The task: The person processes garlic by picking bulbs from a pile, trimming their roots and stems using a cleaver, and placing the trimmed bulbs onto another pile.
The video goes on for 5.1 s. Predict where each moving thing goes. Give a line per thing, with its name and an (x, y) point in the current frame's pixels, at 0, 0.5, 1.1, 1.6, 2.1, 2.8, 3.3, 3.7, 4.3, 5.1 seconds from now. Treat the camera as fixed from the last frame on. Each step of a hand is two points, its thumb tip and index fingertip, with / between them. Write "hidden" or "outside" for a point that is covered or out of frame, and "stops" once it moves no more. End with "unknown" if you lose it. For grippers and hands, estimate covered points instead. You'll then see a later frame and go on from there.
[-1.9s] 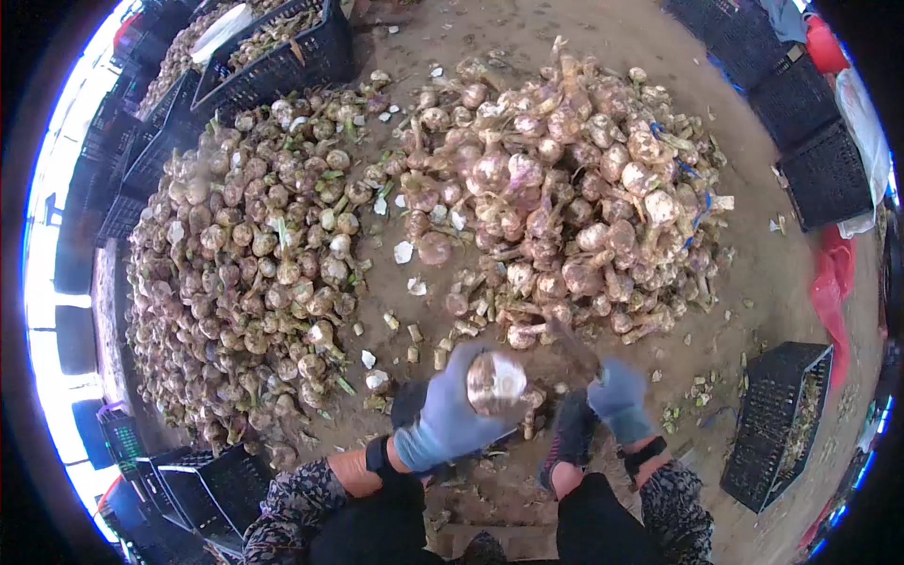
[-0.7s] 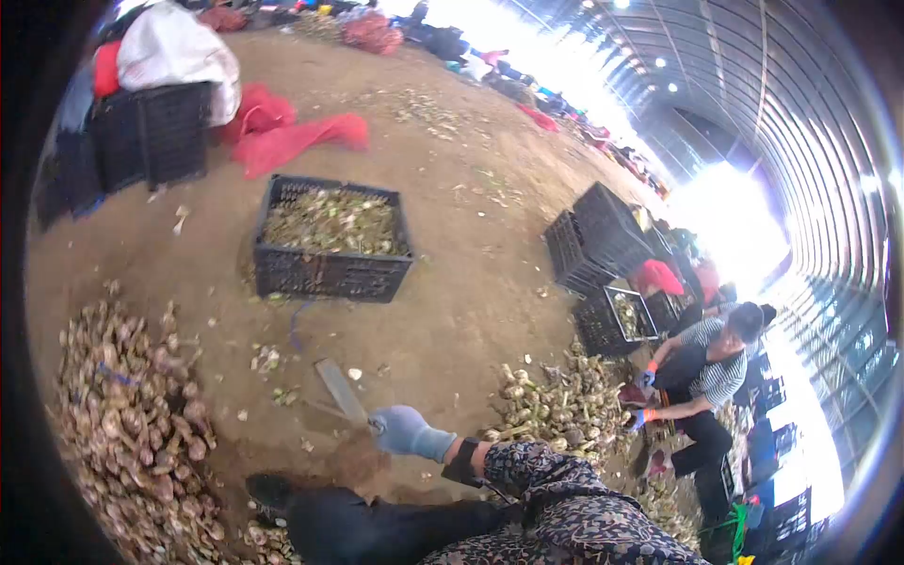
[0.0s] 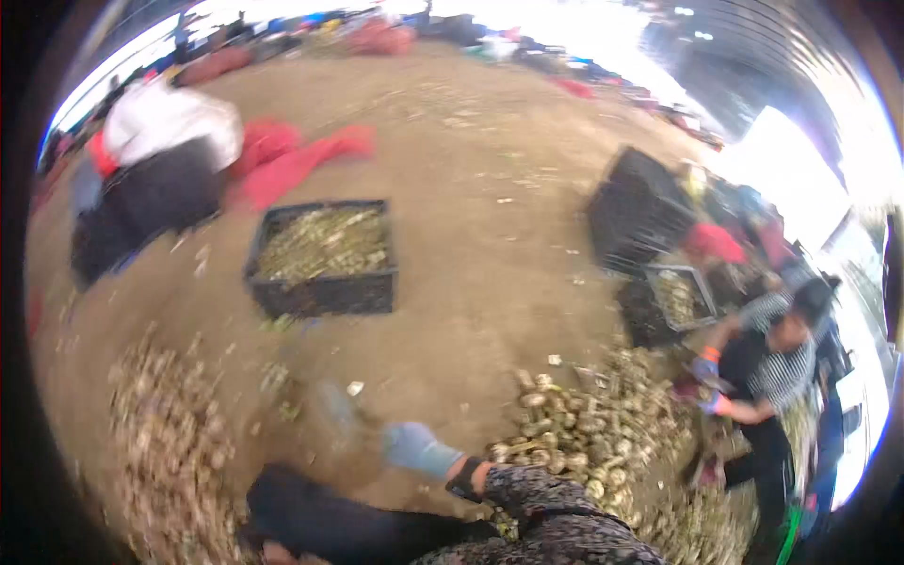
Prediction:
cleaver: (362, 421) (351, 417) (330, 421) (313, 426) (267, 426) (185, 481) (217, 529) (227, 520) (201, 491) (222, 449)
right hand: (391, 447)/(392, 440) (375, 449)/(381, 445) (360, 451)/(359, 449) (343, 460)/(343, 457) (295, 457)/(296, 453) (199, 487)/(199, 481) (226, 513)/(215, 506) (237, 506)/(224, 498) (212, 485)/(209, 477) (231, 460)/(231, 453)

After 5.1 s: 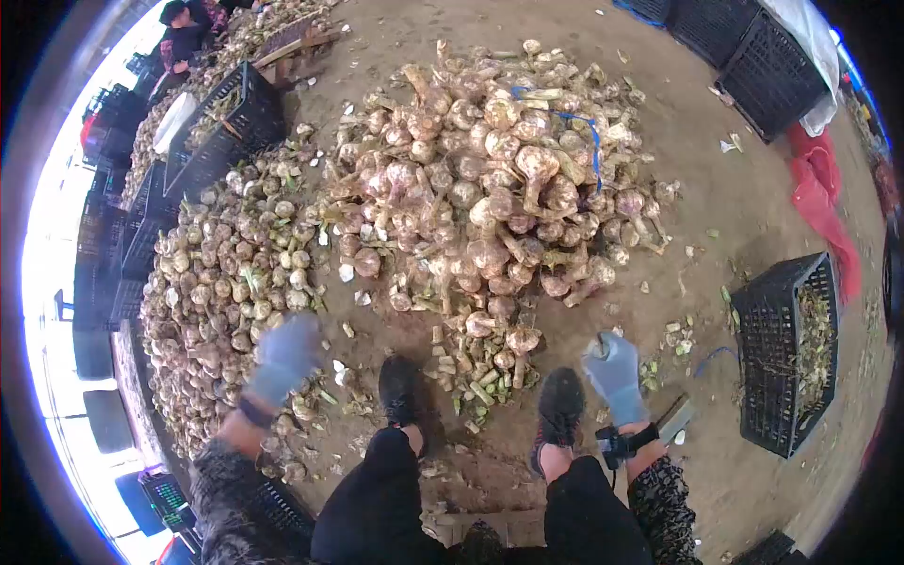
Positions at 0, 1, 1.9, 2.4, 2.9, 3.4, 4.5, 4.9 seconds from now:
cleaver: (595, 331) (457, 376) (523, 349) (593, 334) (515, 346) (456, 378) (530, 322) (552, 304)
garlic bulb: (480, 323) (427, 332) (448, 348) hidden hidden hidden hidden hidden
garlic bulb: hidden hidden hidden hidden (467, 335) (461, 353) hidden hidden
left hand: (313, 351)/(314, 334) (468, 359)/(477, 334) (472, 390)/(485, 383) (480, 310)/(480, 298) (480, 356)/(473, 328) (461, 369)/(470, 344) (394, 350)/(405, 334) (520, 357)/(522, 350)
right hand: (586, 355)/(595, 350) (499, 392)/(502, 376) (560, 376)/(564, 367) (580, 361)/(591, 350) (539, 379)/(547, 367) (499, 393)/(501, 376) (587, 367)/(591, 361) (552, 348)/(554, 337)

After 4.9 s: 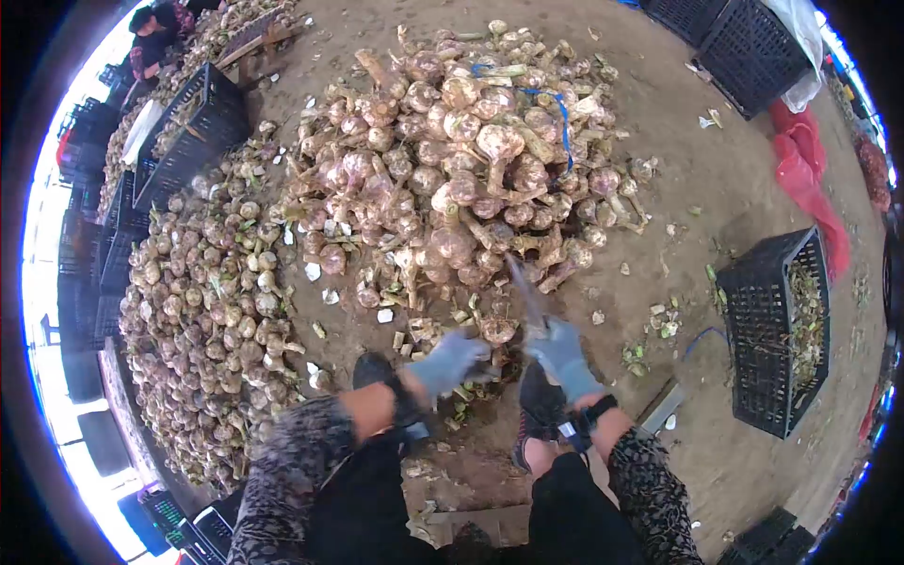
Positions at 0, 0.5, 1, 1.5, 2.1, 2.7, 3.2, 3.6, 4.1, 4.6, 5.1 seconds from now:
cleaver: (525, 292) (520, 298) (426, 373) (555, 311) (506, 344) (540, 324) (534, 318) (528, 314) (515, 319) stops
garlic bulb: (497, 328) (463, 331) (443, 340) (458, 401) (412, 358) hidden hidden hidden hidden hidden hidden
bunch of small garlic bulbs: hidden hidden hidden hidden hidden hidden hidden (360, 302) (320, 297) (129, 171) hidden
left hand: (493, 350)/(496, 343) (475, 358)/(467, 313) (440, 353)/(444, 325) (465, 442)/(469, 373) (435, 387)/(451, 379) (378, 314)/(370, 289) (487, 368)/(498, 355) (337, 280)/(379, 276) (287, 284)/(322, 272) (127, 189)/(136, 177) (306, 223)/(285, 212)
right hand: (528, 338)/(530, 326) (500, 360)/(494, 335) (476, 383)/(471, 361) (563, 349)/(575, 342) (549, 367)/(550, 350) (534, 351)/(545, 343) (526, 369)/(536, 366) (521, 369)/(528, 364) (517, 369)/(520, 362) (517, 376)/(531, 355) (518, 363)/(525, 361)

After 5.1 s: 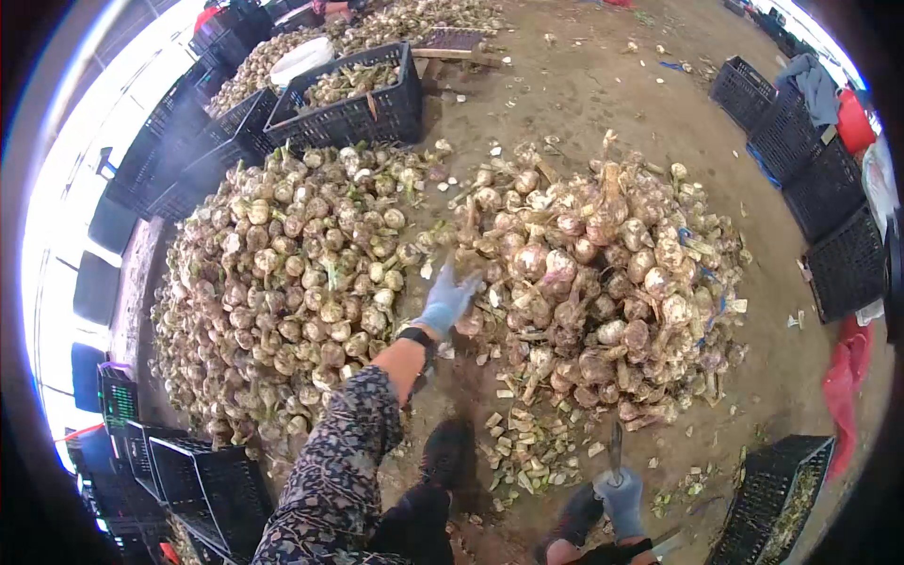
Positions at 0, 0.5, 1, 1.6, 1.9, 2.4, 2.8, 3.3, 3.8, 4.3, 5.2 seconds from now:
cleaver: (616, 446) (620, 444) (624, 440) (606, 464) (556, 466) (552, 480) (665, 446) (572, 480) (629, 453) (577, 459) (632, 419)
garlic bulb: hidden (478, 266) (525, 393) (524, 394) (572, 446) (575, 455) (597, 496) (585, 461) (606, 467) (560, 474) hidden
left hand: (470, 279)/(448, 254) (476, 275)/(467, 253) (497, 438)/(520, 422) (528, 415)/(514, 383) (566, 472)/(579, 434) (577, 463)/(584, 444) (586, 532)/(609, 481) (573, 504)/(596, 467) (599, 500)/(619, 445) (556, 493)/(567, 482) (544, 473)/(558, 441)
right hand: (597, 483)/(602, 482) (598, 482)/(603, 482) (600, 480)/(605, 476) (592, 484)/(601, 481) (583, 487)/(593, 477) (583, 494)/(593, 477) (661, 480)/(669, 479) (595, 501)/(608, 485) (630, 485)/(641, 476) (605, 483)/(609, 471) (597, 452)/(600, 441)

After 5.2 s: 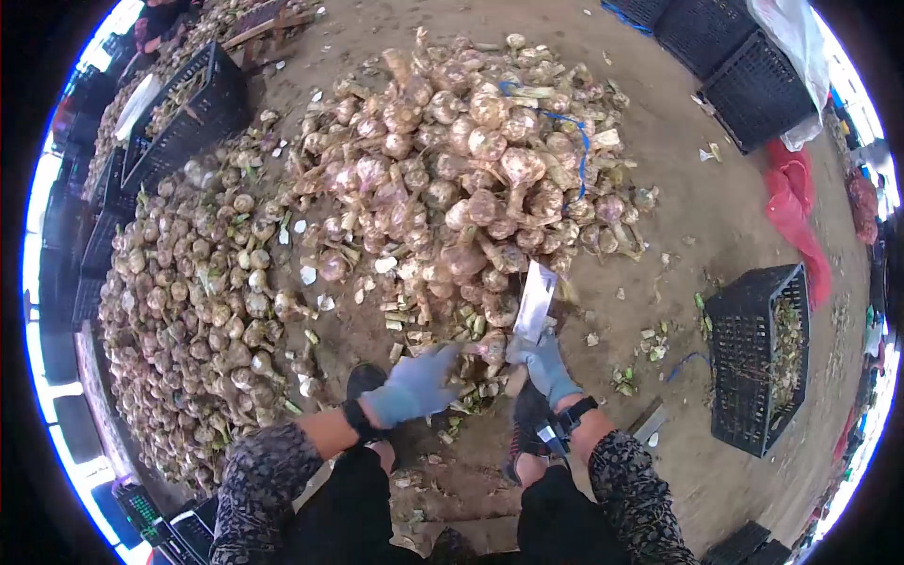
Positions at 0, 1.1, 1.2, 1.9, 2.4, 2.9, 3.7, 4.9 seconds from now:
cleaver: (535, 301) (468, 396) (459, 404) (574, 347) (503, 380) (614, 335) (502, 370) (541, 334)
garlic bulb: (490, 347) (476, 365) (480, 372) (519, 429) (490, 398) hidden hidden hidden
garlic bulb: (500, 309) (500, 309) (500, 309) (500, 309) (500, 309) (500, 309) (431, 352) (416, 382)
left hand: (452, 391)/(454, 352) (486, 392)/(484, 352) (485, 389)/(484, 360) (534, 458)/(540, 403) (498, 429)/(504, 411) (324, 363)/(333, 346) (441, 378)/(429, 334) (440, 415)/(422, 357)
right hand: (510, 348)/(510, 336) (512, 411)/(517, 395) (509, 418)/(514, 400) (577, 383)/(586, 373) (544, 404)/(544, 390) (602, 375)/(609, 374) (529, 400)/(534, 386) (526, 371)/(534, 359)

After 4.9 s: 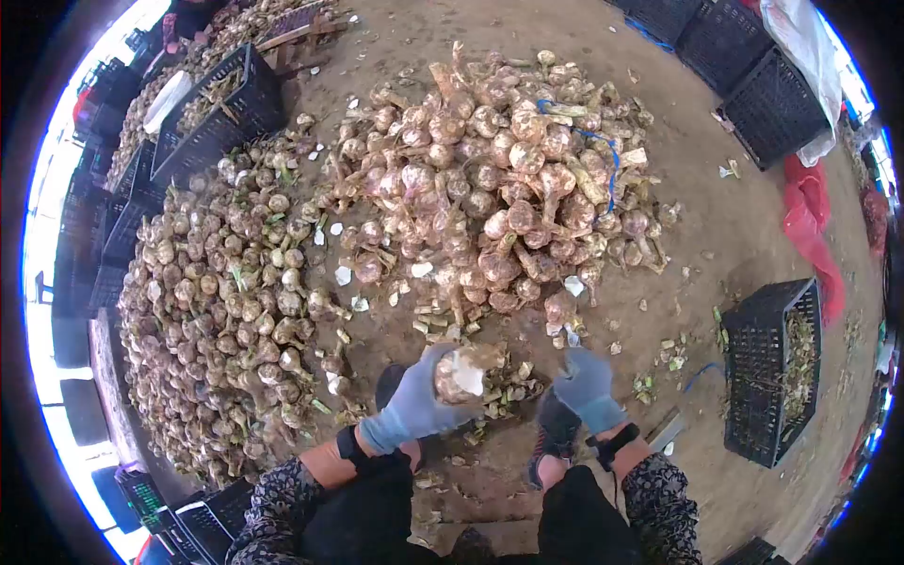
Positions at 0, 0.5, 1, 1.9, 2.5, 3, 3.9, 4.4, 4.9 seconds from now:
cleaver: (571, 339) (496, 377) (514, 381) (525, 362) (531, 350) (482, 374) (475, 386) (548, 349) (471, 393)
garlic bulb: (462, 376) (484, 392) (484, 401) hidden hidden hidden hidden hidden hidden
garlic bulb: (367, 267) (367, 267) (367, 267) (367, 267) (354, 250) (428, 339) (469, 370) (463, 355) (468, 367)
left hand: (480, 409)/(463, 355) (492, 405)/(482, 379) (486, 418)/(490, 390) (417, 378)/(420, 360) (373, 290)/(366, 251) (436, 358)/(424, 319) (478, 397)/(470, 355) (483, 383)/(466, 331) (477, 391)/(475, 356)
right hand: (555, 374)/(563, 363) (495, 394)/(492, 366) (532, 389)/(539, 370) (549, 388)/(555, 383) (534, 380)/(543, 377) (505, 399)/(511, 376) (513, 396)/(513, 378) (550, 376)/(558, 364) (517, 391)/(518, 374)

